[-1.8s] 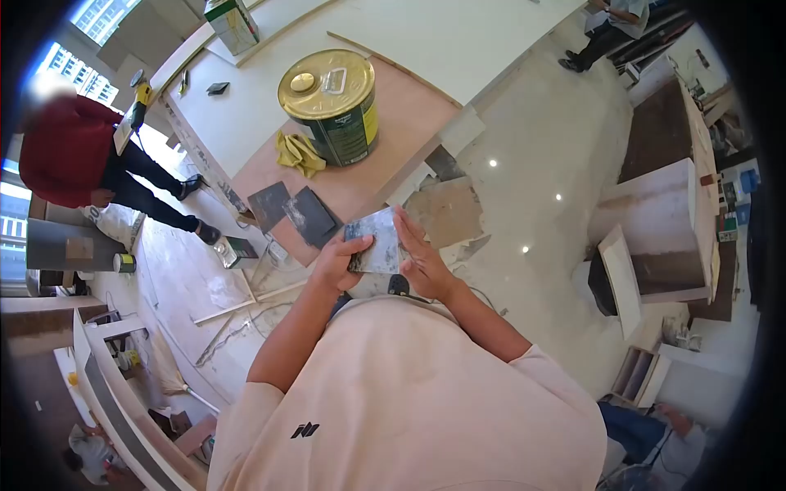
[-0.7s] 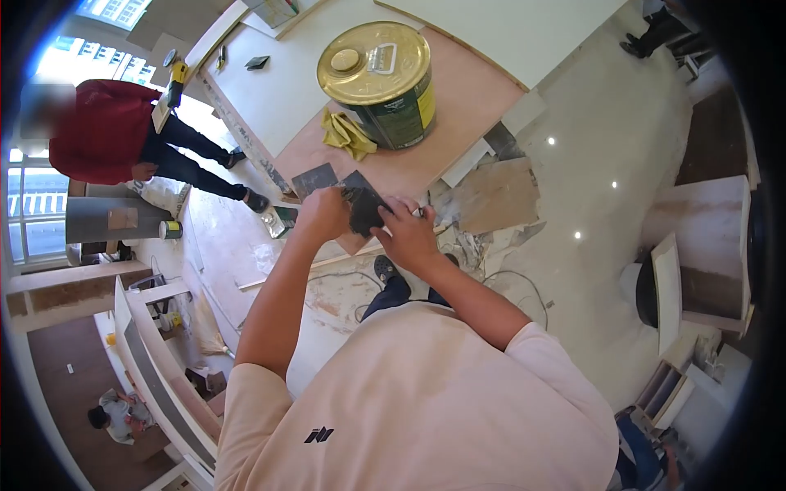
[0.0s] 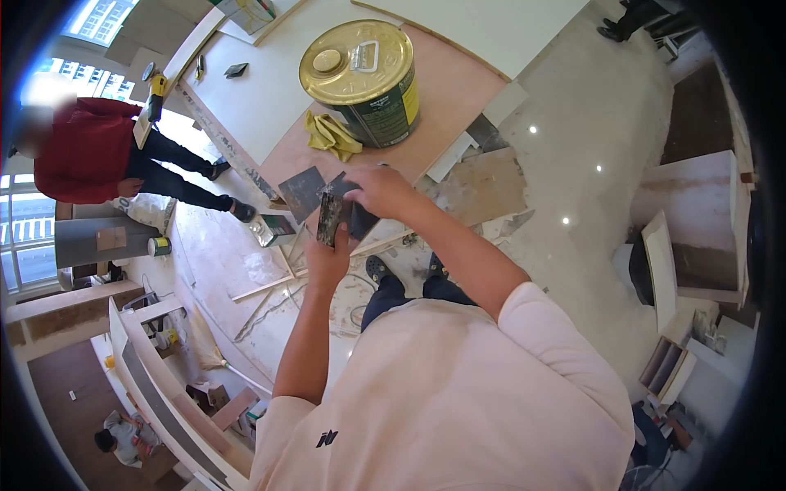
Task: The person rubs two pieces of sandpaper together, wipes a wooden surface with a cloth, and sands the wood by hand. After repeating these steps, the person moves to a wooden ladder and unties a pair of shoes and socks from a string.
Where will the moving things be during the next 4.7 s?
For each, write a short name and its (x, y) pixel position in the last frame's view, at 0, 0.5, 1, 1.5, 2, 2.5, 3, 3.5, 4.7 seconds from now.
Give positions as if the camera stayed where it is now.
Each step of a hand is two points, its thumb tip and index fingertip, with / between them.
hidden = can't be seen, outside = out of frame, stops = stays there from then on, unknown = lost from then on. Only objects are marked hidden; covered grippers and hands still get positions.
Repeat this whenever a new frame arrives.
stained metal scraper blade: (329, 217) (339, 202) (328, 218) (347, 212) (359, 219) (348, 238) (346, 244) (349, 221) (363, 218)
left hand: (346, 228)/(343, 223) (360, 226)/(355, 228) (345, 229)/(336, 220) (349, 255)/(342, 223) (327, 236)/(315, 202) (321, 229)/(310, 198) (321, 231)/(312, 200) (326, 236)/(317, 203) (326, 236)/(317, 203)
right hand: (350, 195)/(348, 186) (376, 214)/(378, 209) (364, 237)/(370, 219) (339, 227)/(350, 219) (346, 228)/(353, 223) (339, 235)/(346, 237) (336, 237)/(345, 237) (344, 228)/(353, 229) (350, 228)/(363, 224)

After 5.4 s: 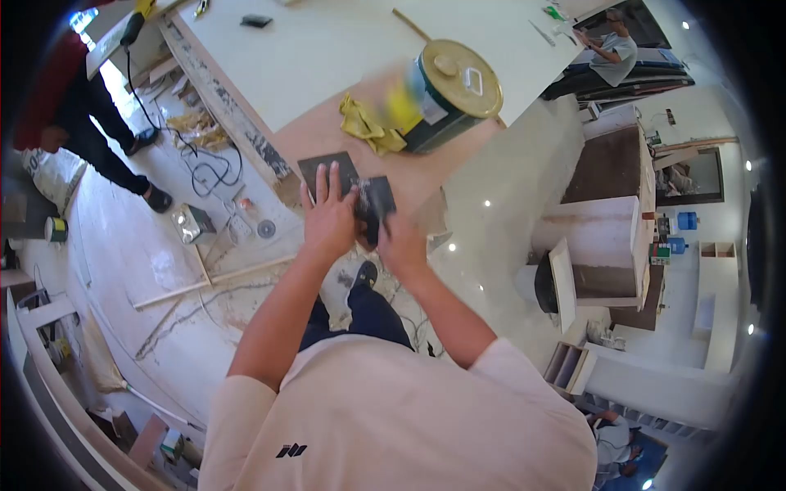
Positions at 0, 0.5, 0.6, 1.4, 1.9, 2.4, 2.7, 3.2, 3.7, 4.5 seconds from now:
stained metal scraper blade: (377, 211) (369, 203) (372, 225) (400, 221) (374, 220) (407, 191) (406, 201) (408, 215) (373, 199) (376, 212)
left hand: (359, 227)/(354, 189) (343, 220)/(354, 190) (350, 219)/(354, 190) (359, 226)/(352, 190) stops
right hand: (382, 233)/(387, 230) (378, 233)/(381, 227) (381, 240)/(385, 235) (392, 218)/(394, 215) (380, 239)/(385, 239) (394, 203)/(398, 204) (399, 202)/(402, 205) (413, 209)/(419, 200) (383, 205)/(388, 204) (385, 213)/(386, 214)

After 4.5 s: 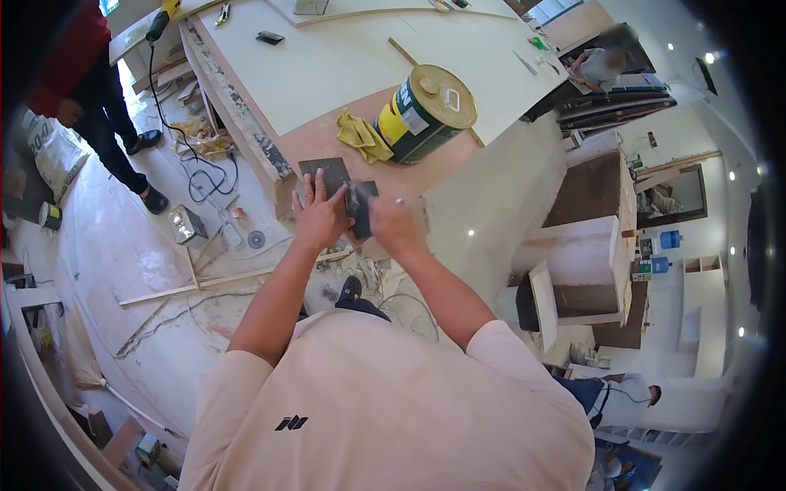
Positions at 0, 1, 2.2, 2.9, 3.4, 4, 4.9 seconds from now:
stained metal scraper blade: (365, 209) (374, 210) (186, 405) (139, 427) outside outside outside
right hand: (373, 210)/(374, 210) (380, 224)/(379, 217) (215, 390)/(222, 388) (140, 428)/(140, 424) (117, 416)/(122, 415) (189, 404)/(198, 405) (379, 315)/(389, 308)

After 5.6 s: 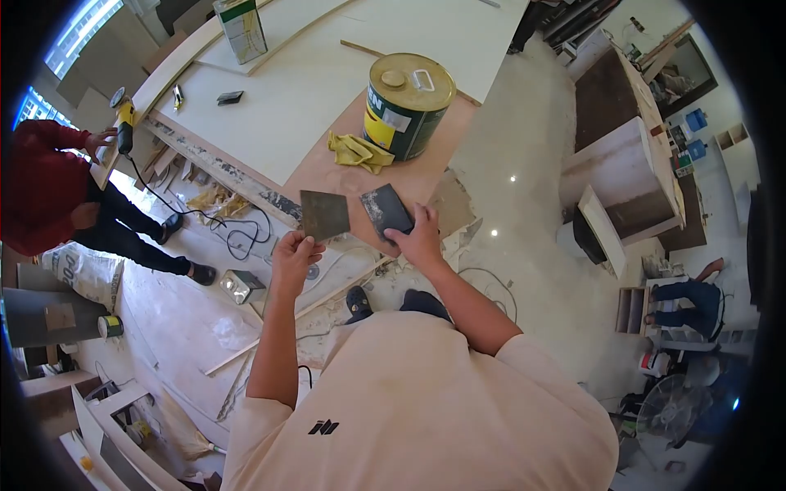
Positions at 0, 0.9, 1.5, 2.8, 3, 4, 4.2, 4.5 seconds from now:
dark gray metal scraper blade: (324, 214) (360, 227) (366, 227) stops
black sandpaper block: (387, 211) (389, 220) (395, 228) (390, 227) (380, 216) (401, 225) (377, 197) (373, 197)
left hand: (310, 236)/(312, 236) (359, 243)/(354, 240) (358, 239)/(358, 240) (360, 237)/(360, 246) (362, 238)/(362, 248) (364, 236)/(365, 246) stops
right hand: (390, 230)/(415, 204) (406, 218)/(404, 190) (379, 267)/(377, 234) (392, 271)/(378, 237) (380, 259)/(368, 224) (392, 269)/(388, 227) (370, 243)/(368, 203) (371, 243)/(366, 205)

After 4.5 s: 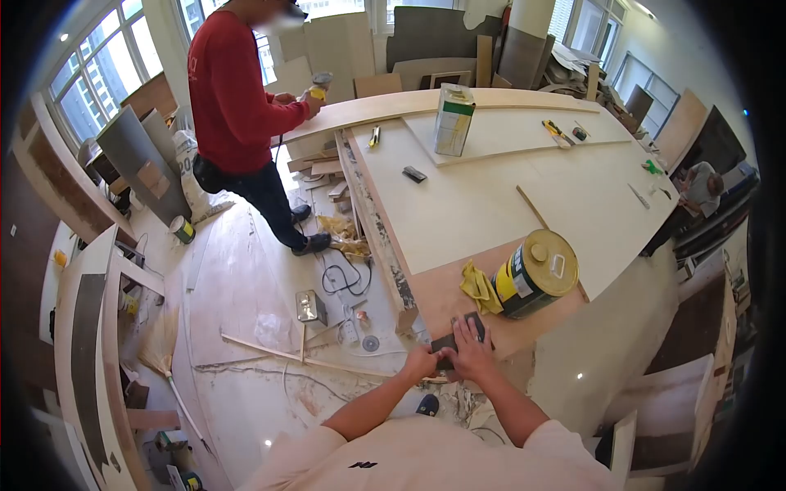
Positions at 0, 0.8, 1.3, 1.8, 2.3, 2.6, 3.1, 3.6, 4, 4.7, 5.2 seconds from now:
black sandpaper block: (469, 330) (479, 364) (477, 341) (478, 343) (481, 364) (482, 369) (478, 334) (456, 333) (469, 351) (474, 357) (476, 349)
left hand: (444, 353)/(440, 360) (444, 349)/(441, 356) (442, 352)/(439, 358) (443, 352)/(440, 359) (444, 350)/(440, 359) (444, 349)/(439, 357) (442, 351)/(439, 359) (442, 359)/(441, 367) (440, 358)/(439, 365) (440, 359)/(438, 365) (418, 366)/(413, 373)
right hand: (445, 361)/(460, 332) (450, 376)/(466, 350) (447, 358)/(465, 334) (449, 358)/(466, 335) (450, 374)/(467, 350) (453, 379)/(468, 354) (452, 350)/(467, 326) (444, 367)/(446, 339) (452, 377)/(453, 349) (452, 384)/(462, 354) (456, 371)/(464, 342)

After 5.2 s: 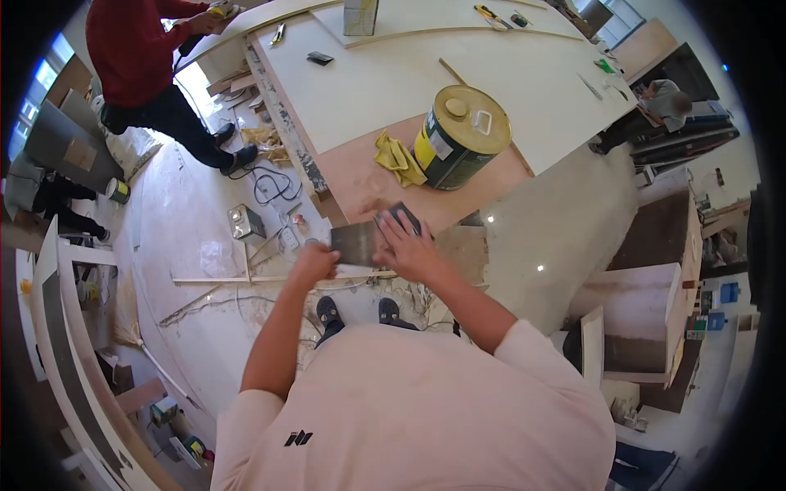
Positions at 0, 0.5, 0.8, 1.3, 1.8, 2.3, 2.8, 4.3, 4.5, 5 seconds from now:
dark gray metal scraper blade: (354, 243) (266, 270) (239, 260) (236, 241) (313, 234) (364, 228) (367, 222) (357, 221) (359, 224) (364, 219)
black sandpaper block: (399, 225) (405, 211) (293, 221) (298, 227) (406, 213) (399, 223) (400, 219) (386, 207) (384, 223) (397, 234)
left hand: (337, 253)/(332, 262) (252, 284)/(252, 290) (229, 277)/(230, 283) (223, 260)/(226, 265) (290, 236)/(295, 241) (363, 249)/(361, 253) (352, 230)/(352, 231) (362, 235)/(355, 240) (360, 231)/(354, 236) (360, 229)/(353, 232)
right hand: (380, 254)/(384, 218) (402, 234)/(404, 208) (316, 246)/(304, 221) (319, 248)/(312, 226) (407, 225)/(407, 208) (396, 252)/(389, 216) (395, 249)/(392, 215) (358, 238)/(371, 204) (365, 253)/(374, 220) (371, 262)/(379, 228)

